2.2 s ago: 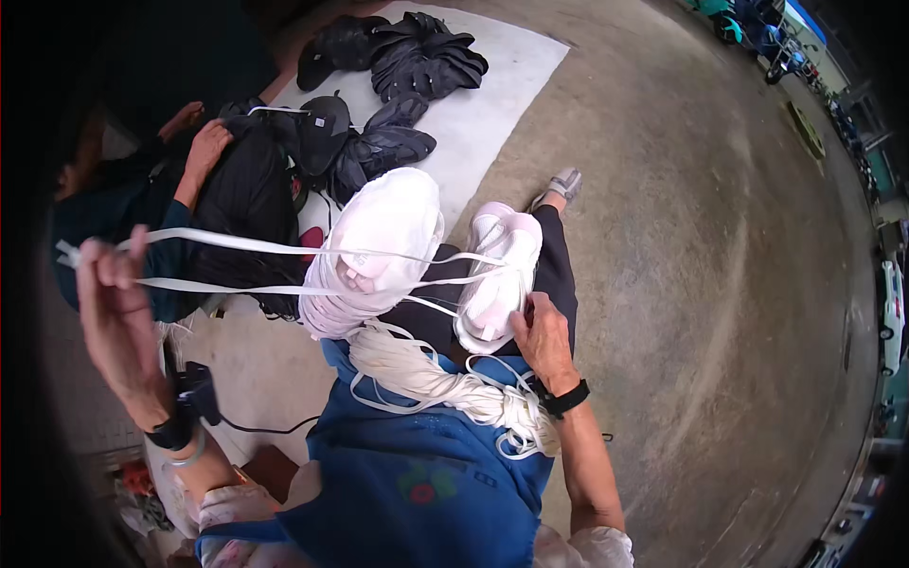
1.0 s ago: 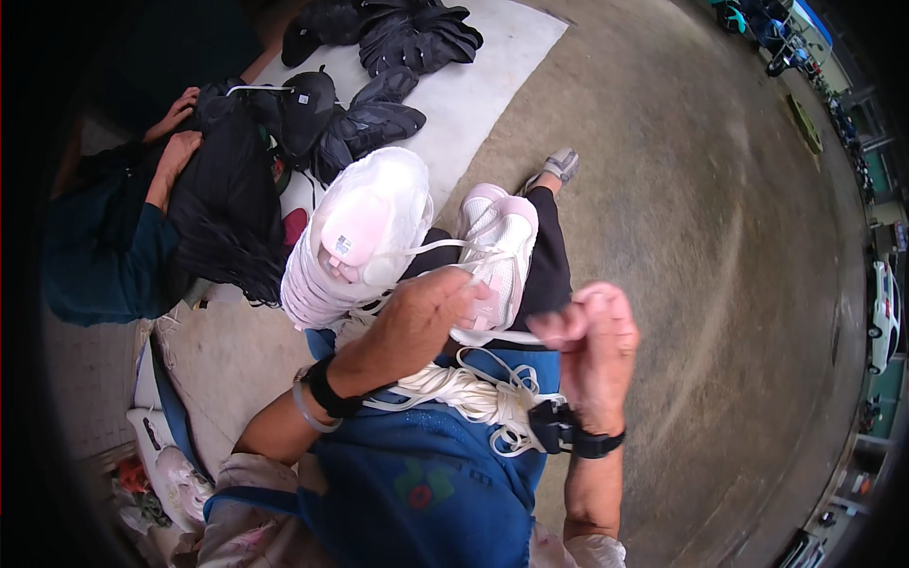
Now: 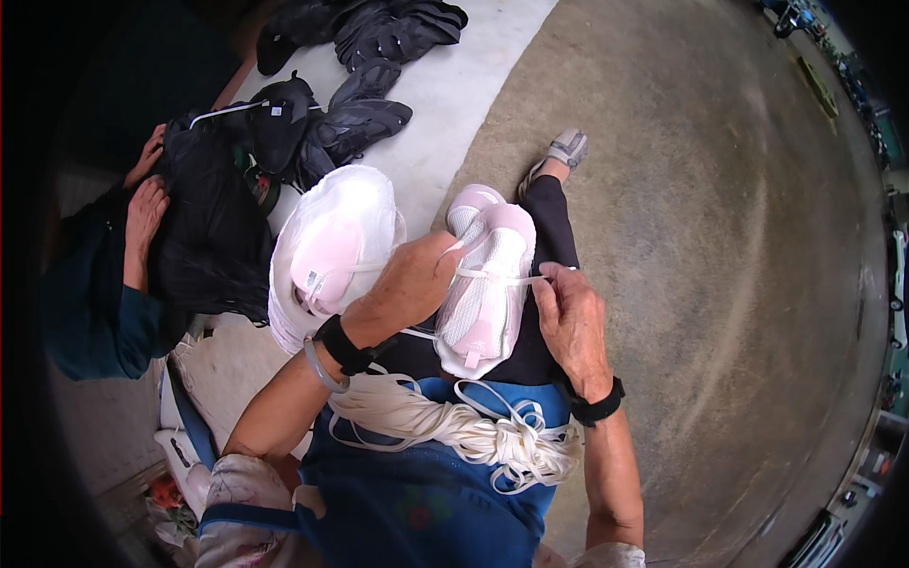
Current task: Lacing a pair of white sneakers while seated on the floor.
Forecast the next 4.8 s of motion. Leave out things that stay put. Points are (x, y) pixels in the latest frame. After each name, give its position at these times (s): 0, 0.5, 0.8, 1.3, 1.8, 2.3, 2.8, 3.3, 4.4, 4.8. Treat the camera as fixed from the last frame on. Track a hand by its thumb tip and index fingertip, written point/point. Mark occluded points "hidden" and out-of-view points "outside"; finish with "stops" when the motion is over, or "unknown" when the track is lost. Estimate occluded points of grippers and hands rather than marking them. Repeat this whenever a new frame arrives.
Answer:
white and pink sneaker upper: (486, 294) (482, 289) (480, 285) (471, 291) (481, 294) (473, 285) (475, 289) (470, 288) (447, 293) (449, 289)
flat white shoelace: (491, 278) (480, 279) (477, 280) (484, 255) (484, 272) (478, 261) (476, 263) (476, 260) (471, 269) (465, 266)
left hand: (457, 249)/(453, 250) (449, 214)/(442, 209) (465, 217)/(457, 218) (477, 203)/(481, 214) (442, 324)/(427, 305) (451, 331)/(439, 325) (452, 329)/(440, 322) (441, 321)/(431, 308) (426, 308)/(436, 305) (446, 286)/(440, 291)
right hand: (543, 287)/(547, 271) (501, 263)/(523, 253) (498, 262)/(523, 238) (494, 252)/(518, 238) (496, 347)/(533, 319) (510, 327)/(518, 303) (502, 334)/(517, 307) (493, 304)/(517, 297) (518, 307)/(503, 296) (496, 267)/(488, 254)

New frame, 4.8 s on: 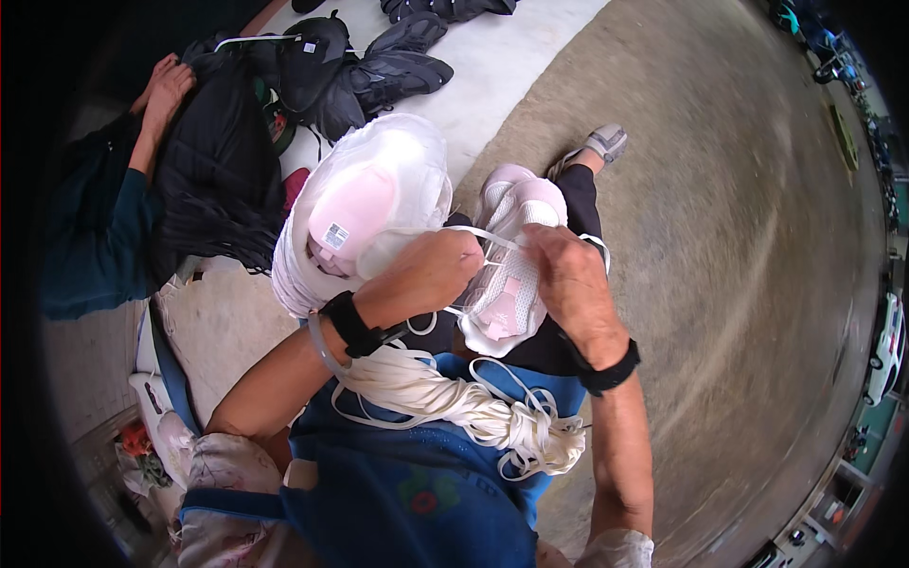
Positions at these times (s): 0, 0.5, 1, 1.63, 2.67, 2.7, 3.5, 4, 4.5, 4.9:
white and pink sneaker upper: (511, 270) (514, 269) (516, 268) (514, 266) (522, 261) (525, 261) (533, 257) (529, 258) (522, 262) (514, 261)
flat white shoelace: (504, 243) (520, 251) (517, 250) (520, 249) (484, 228) (487, 228) (541, 257) (541, 260) (532, 259) (528, 248)
left hand: (479, 259)/(469, 263) (488, 240)/(481, 244) (488, 237)/(487, 238) (496, 238)/(490, 234) (498, 261)/(498, 245) (499, 260)/(500, 245) (525, 266)/(519, 242) (520, 282)/(517, 267) (507, 271)/(504, 260) (487, 280)/(502, 240)
right hand: (538, 250)/(533, 235) (561, 269)/(558, 262) (557, 261)/(559, 260) (551, 259)/(553, 258) (538, 290)/(552, 273) (540, 290)/(553, 274) (553, 293)/(547, 268) (538, 303)/(540, 279) (530, 295)/(529, 277) (530, 277)/(532, 262)

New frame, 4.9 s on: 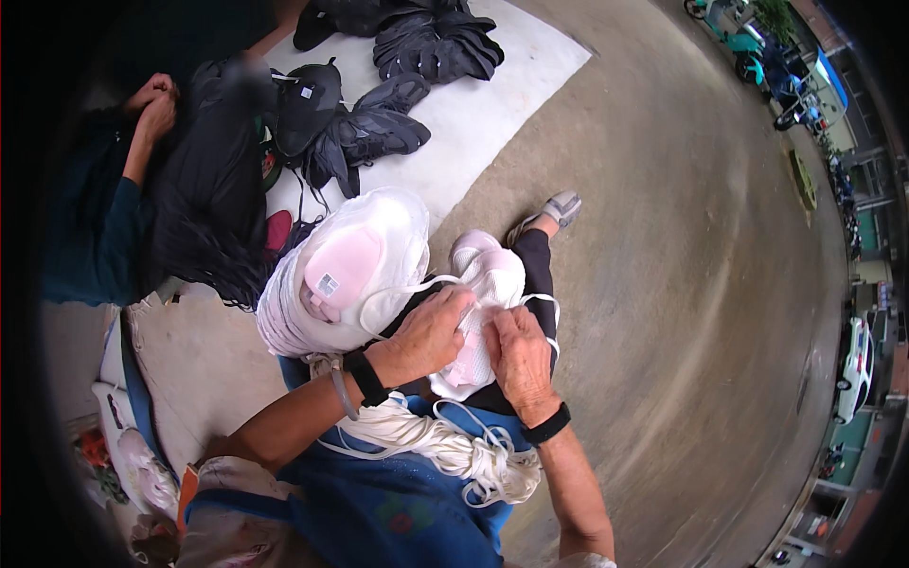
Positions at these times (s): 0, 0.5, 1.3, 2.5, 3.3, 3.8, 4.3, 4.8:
flat white shoelace: (491, 304) (495, 313) (468, 290) (490, 318) (483, 313) (480, 325) (483, 336) (495, 321)
left hand: (455, 331)/(469, 296) (457, 325)/(466, 288) (456, 316)/(466, 295) (456, 342)/(449, 338) (463, 377)/(458, 376) (458, 504)/(459, 488) (467, 288)/(462, 284) (462, 295)/(470, 299)
right hand: (492, 329)/(495, 316) (462, 362)/(462, 354) (475, 319)/(483, 319) (494, 389)/(491, 389) (526, 359)/(508, 372) (487, 376)/(486, 383) (508, 565)/(495, 556) (498, 463)/(497, 456)

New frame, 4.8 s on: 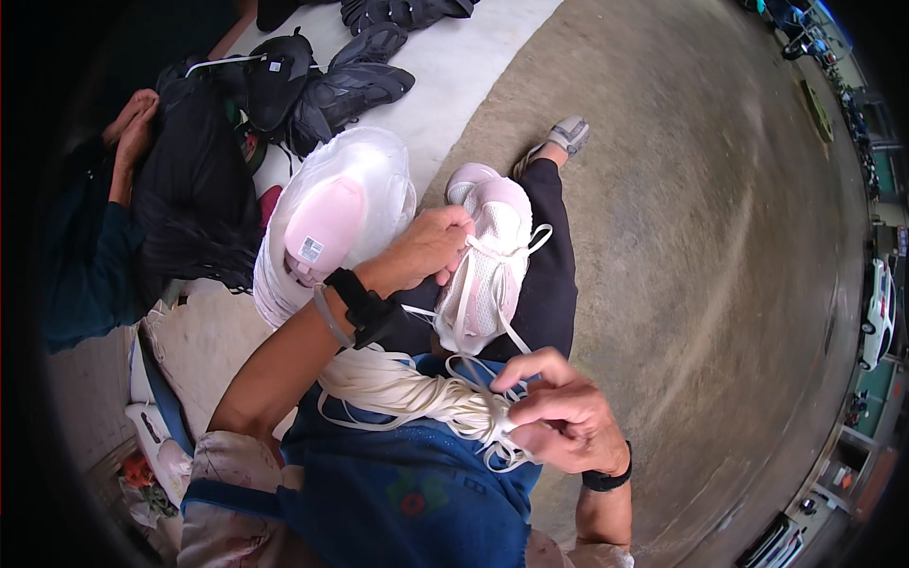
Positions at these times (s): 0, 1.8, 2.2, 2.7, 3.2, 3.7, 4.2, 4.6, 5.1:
flat white shoelace: (496, 261) (470, 292) (499, 305) (492, 299) (479, 310) (455, 318) (458, 292) (448, 313) (444, 315)
left hand: (461, 237)/(471, 241) (461, 248)/(469, 240) (479, 287)/(467, 314) (470, 287)/(468, 303) (478, 275)/(475, 296) (485, 282)/(488, 293) (447, 326)/(434, 328) (420, 391)/(402, 385) (424, 377)/(394, 373)
right hand: (509, 431)/(506, 424) (481, 365)/(478, 362) (482, 364)/(481, 362) (496, 335)/(519, 329) (481, 383)/(475, 389) (402, 559)/(374, 541) (516, 270)/(531, 270) (512, 274)/(523, 264) (515, 272)/(518, 258)

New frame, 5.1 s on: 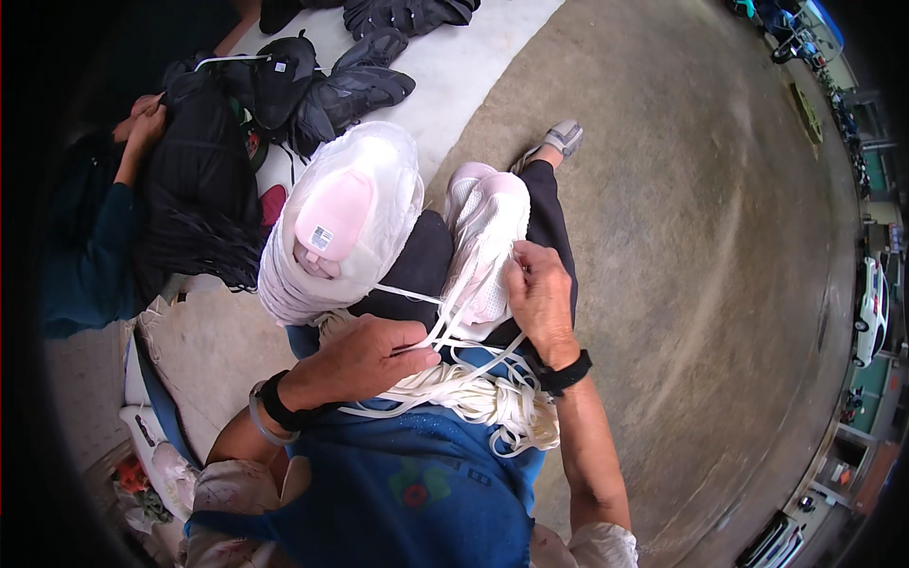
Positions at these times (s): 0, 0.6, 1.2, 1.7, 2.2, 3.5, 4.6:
flat white shoelace: (453, 300) (453, 300) (444, 261) (463, 215) (423, 226) (506, 270) (502, 278)
left hand: (434, 360)/(404, 357) (420, 374)/(396, 373) (401, 263)/(406, 307) (406, 136)/(434, 164) (311, 136)/(362, 163) (455, 292)/(449, 280) (472, 193)/(461, 206)
right hand: (517, 263)/(520, 250) (518, 249)/(517, 254) (512, 266)/(513, 251) (545, 270)/(528, 265) (488, 299)/(484, 278) (515, 276)/(526, 270) (510, 315)/(523, 264)

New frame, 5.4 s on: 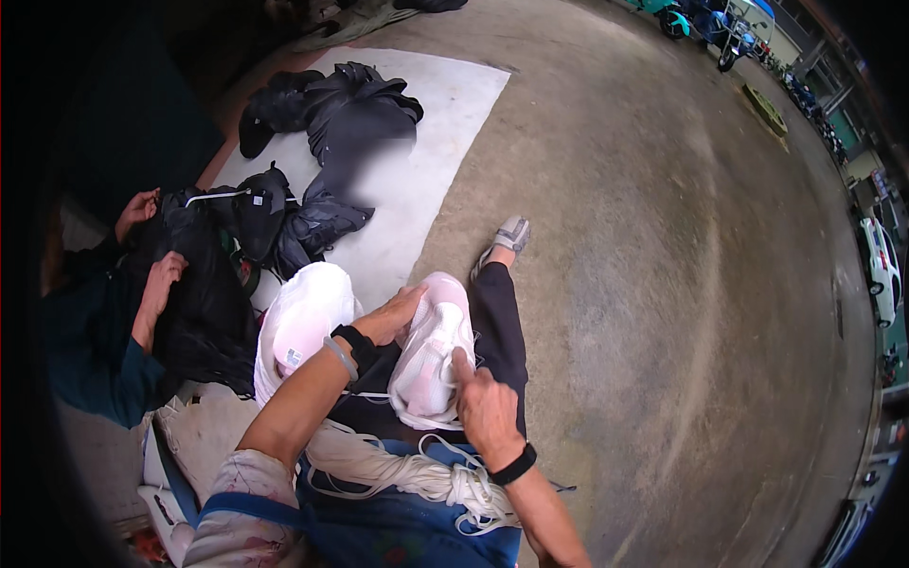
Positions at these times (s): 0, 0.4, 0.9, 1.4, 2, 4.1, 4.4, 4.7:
flat white shoelace: (452, 378) (457, 372) (459, 367) (460, 373) (450, 396) (414, 467) (452, 428) (373, 440)
left hand: (433, 292)/(428, 300) (418, 396)/(428, 341) (416, 392)/(430, 356) (417, 413)/(440, 375) (411, 415)/(437, 379) (412, 375)/(419, 383) (384, 341)/(389, 348) (392, 367)/(399, 385)
right hand: (465, 387)/(463, 349) (464, 385)/(466, 356) (469, 378)/(470, 353) (466, 390)/(475, 367) (457, 422)/(463, 420) outside (601, 488)/(570, 496) (430, 564)/(413, 566)

